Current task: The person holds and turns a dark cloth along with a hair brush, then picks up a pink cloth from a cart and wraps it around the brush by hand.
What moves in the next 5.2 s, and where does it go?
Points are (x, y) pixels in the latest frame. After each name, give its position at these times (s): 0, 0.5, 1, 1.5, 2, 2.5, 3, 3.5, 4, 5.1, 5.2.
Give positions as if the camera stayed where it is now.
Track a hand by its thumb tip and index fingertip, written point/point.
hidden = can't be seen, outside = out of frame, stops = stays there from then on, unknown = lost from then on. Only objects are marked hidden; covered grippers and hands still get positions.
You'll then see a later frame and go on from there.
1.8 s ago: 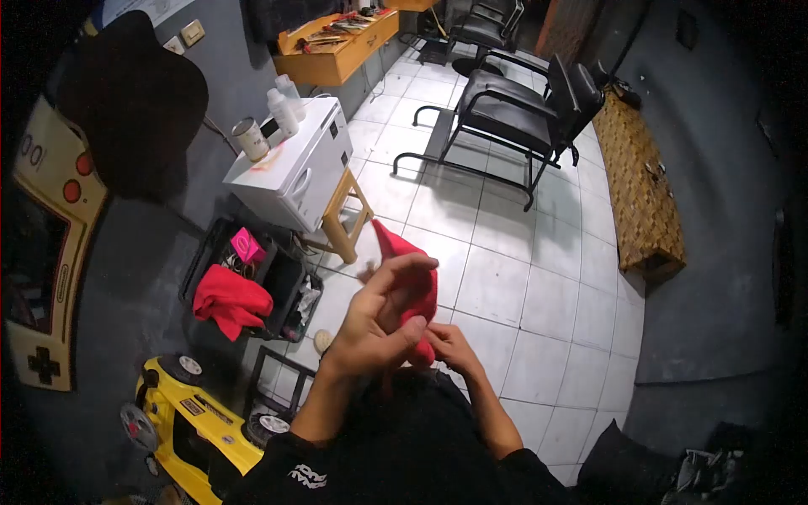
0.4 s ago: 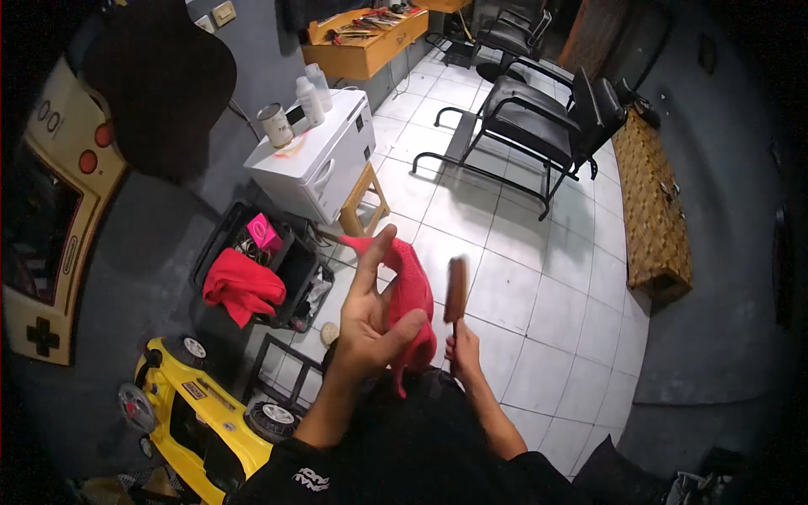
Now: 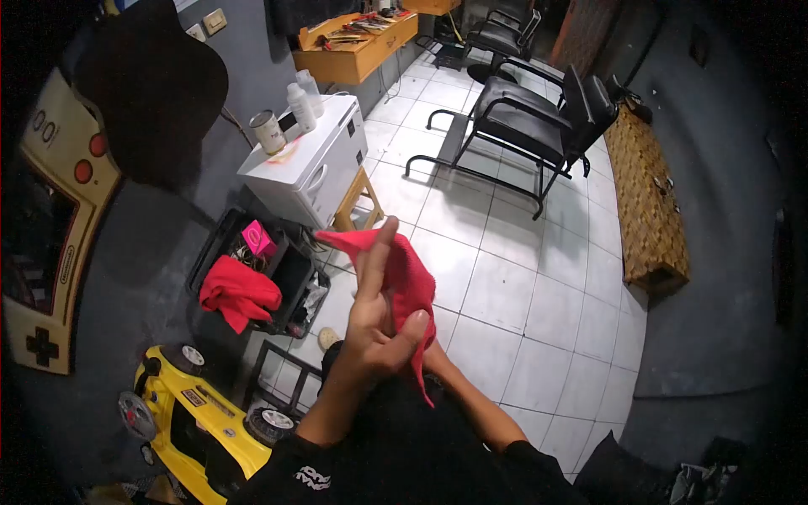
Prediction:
red cloth: (408, 287) (396, 292) (407, 271) (425, 275) (368, 286) (395, 279) (346, 301) (378, 286) (361, 297) (351, 250) (352, 246)
wooden hair brush: (444, 299) (436, 296) (452, 286) (477, 271) (430, 352) (438, 276) (424, 336) (429, 324) (433, 313) (446, 271) (413, 277)
left hand: (418, 313)/(382, 226) (409, 322)/(370, 238) (410, 293)/(386, 198) (437, 308)/(402, 217) (374, 311)/(320, 214) (414, 311)/(362, 217) (347, 316)/(274, 241) (393, 327)/(331, 238) (366, 316)/(294, 236) (392, 294)/(305, 231) (401, 300)/(317, 226)
right hand: (405, 335)/(399, 330) (445, 317)/(433, 331) (425, 349)/(433, 347) (471, 309)/(441, 313) (435, 356)/(444, 359) (431, 321)/(408, 316) (431, 346)/(444, 351) (397, 338)/(392, 335) (441, 333)/(445, 346) (454, 310)/(428, 326) (429, 326)/(402, 338)

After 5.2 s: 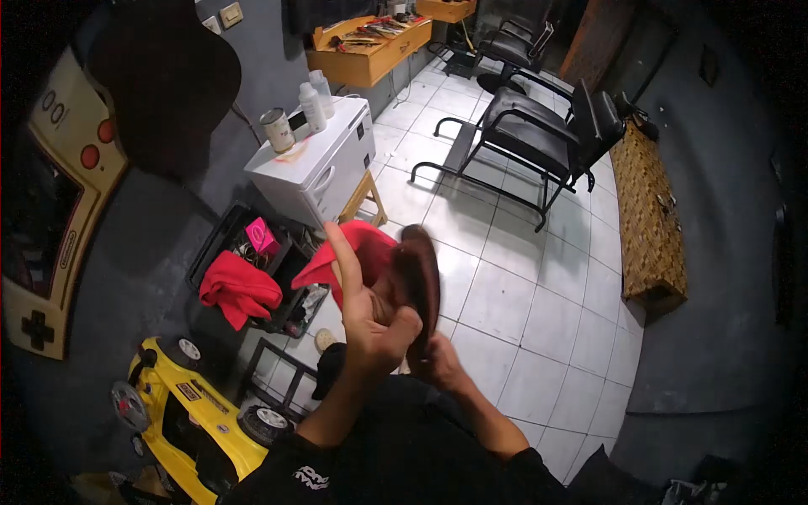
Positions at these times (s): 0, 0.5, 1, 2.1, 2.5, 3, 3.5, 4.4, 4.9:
red cloth: (366, 252) (367, 260) (387, 277) (449, 314) (461, 323) (442, 333) (409, 287) (287, 202) (342, 189)
wooden hair brush: (420, 285) (440, 267) (448, 280) (405, 326) (412, 332) (488, 329) (434, 368) (417, 290) (398, 211)
left hand: (412, 308)/(332, 230) (374, 304)/(349, 229) (413, 289)/(359, 248) (445, 321)/(449, 305) (454, 309)/(460, 319) (423, 290)/(449, 297) (355, 227)/(384, 219) (265, 157)/(284, 159) (331, 157)/(339, 158)
right hand: (434, 334)/(406, 344) (412, 318)/(425, 297) (418, 325)/(421, 307) (444, 358)/(440, 336) (453, 362)/(451, 341) (489, 367)/(459, 362) (432, 368)/(435, 367) (395, 328)/(406, 327) (399, 238)/(368, 260)

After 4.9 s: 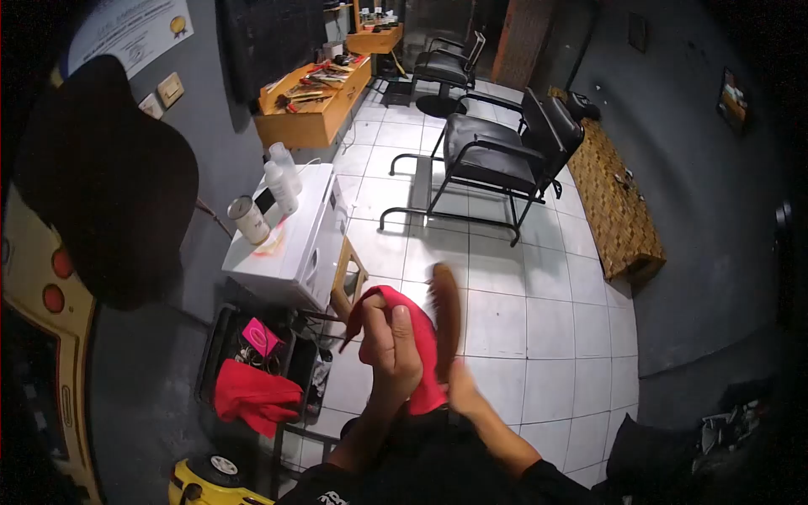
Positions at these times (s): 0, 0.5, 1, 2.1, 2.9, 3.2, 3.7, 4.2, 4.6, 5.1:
red cloth: (420, 343) (409, 305) (432, 300) (467, 313) (465, 314) (477, 311) (454, 316) (480, 305) (450, 310) (478, 294)
wooden hair brush: (446, 321) (438, 348) (433, 346) (449, 355) (448, 360) (471, 287) (453, 369) (476, 290) (456, 374) (468, 285)
left hand: (395, 310)/(399, 305) (339, 272)/(355, 261) (388, 256)/(399, 254) (414, 272)/(418, 263) (417, 275)/(419, 266) (447, 282)/(446, 275) (404, 280)/(412, 277) (455, 271)/(459, 267) (399, 270)/(405, 263) (456, 266)/(455, 261)
right hand: (460, 352)/(427, 373) (449, 356)/(455, 364) (434, 347)/(430, 352) (460, 358)/(470, 363) (460, 368)/(467, 371) (490, 302)/(478, 332) (451, 372)/(459, 377) (484, 319)/(463, 337) (456, 377)/(462, 375) (489, 315)/(473, 343)

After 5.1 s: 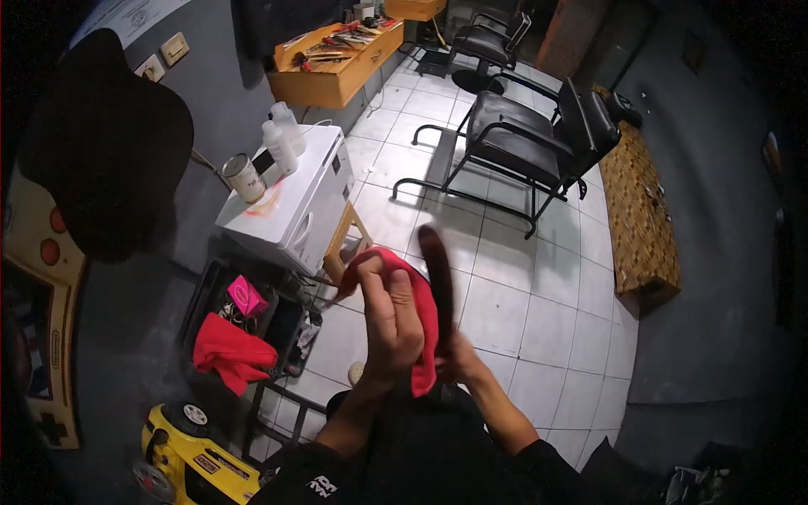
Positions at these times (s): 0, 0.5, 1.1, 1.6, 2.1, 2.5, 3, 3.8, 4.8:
red cloth: (420, 311) (371, 324) (368, 305) (364, 297) (349, 296) (373, 286) (346, 291) (353, 286) (374, 312)
wooden hair brush: (438, 285) (432, 353) (429, 326) (425, 291) (407, 350) (430, 276) (404, 356) (409, 344) (416, 354)
left hand: (398, 272)/(402, 264) (309, 276)/(320, 268) (315, 280)/(319, 273) (344, 290)/(345, 269) (381, 307)/(332, 255) (401, 302)/(355, 248) (359, 291)/(307, 242) (363, 291)/(308, 241) (372, 330)/(341, 256)
right hand: (453, 325)/(432, 350) (437, 354)/(447, 361) (398, 359)/(398, 359) (442, 314)/(430, 339) (415, 358)/(422, 359) (441, 306)/(423, 329) (415, 362)/(421, 359) (411, 351)/(413, 350) (421, 358)/(426, 358)

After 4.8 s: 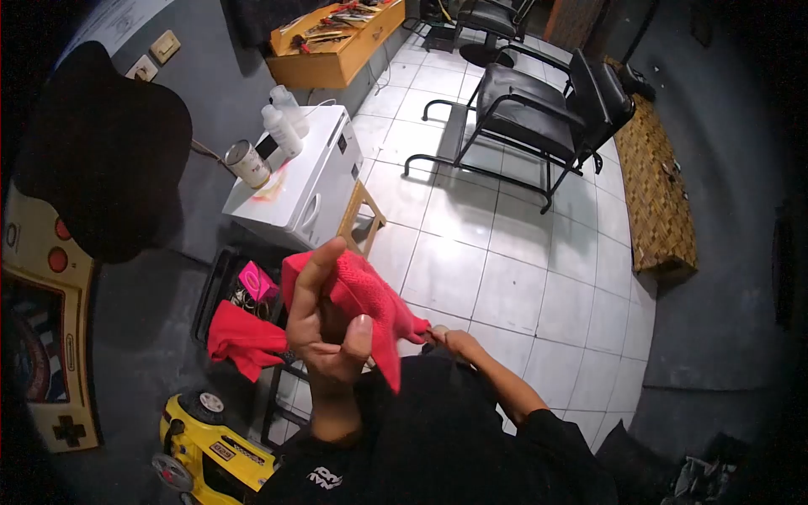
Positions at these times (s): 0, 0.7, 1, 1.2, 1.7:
red cloth: (365, 300) (404, 299) (374, 302) (389, 270) (371, 315)
wooden hair brush: (429, 335) (437, 328) (440, 325) (442, 268) (430, 333)
left hand: (363, 320)/(328, 242) (398, 284)/(391, 263) (348, 287)/(339, 273) (373, 291)/(370, 283) (331, 323)/(320, 309)
right hand: (434, 339)/(439, 339) (408, 317)/(401, 317) (447, 331)/(457, 345) (455, 296)/(445, 310) (430, 337)/(443, 342)

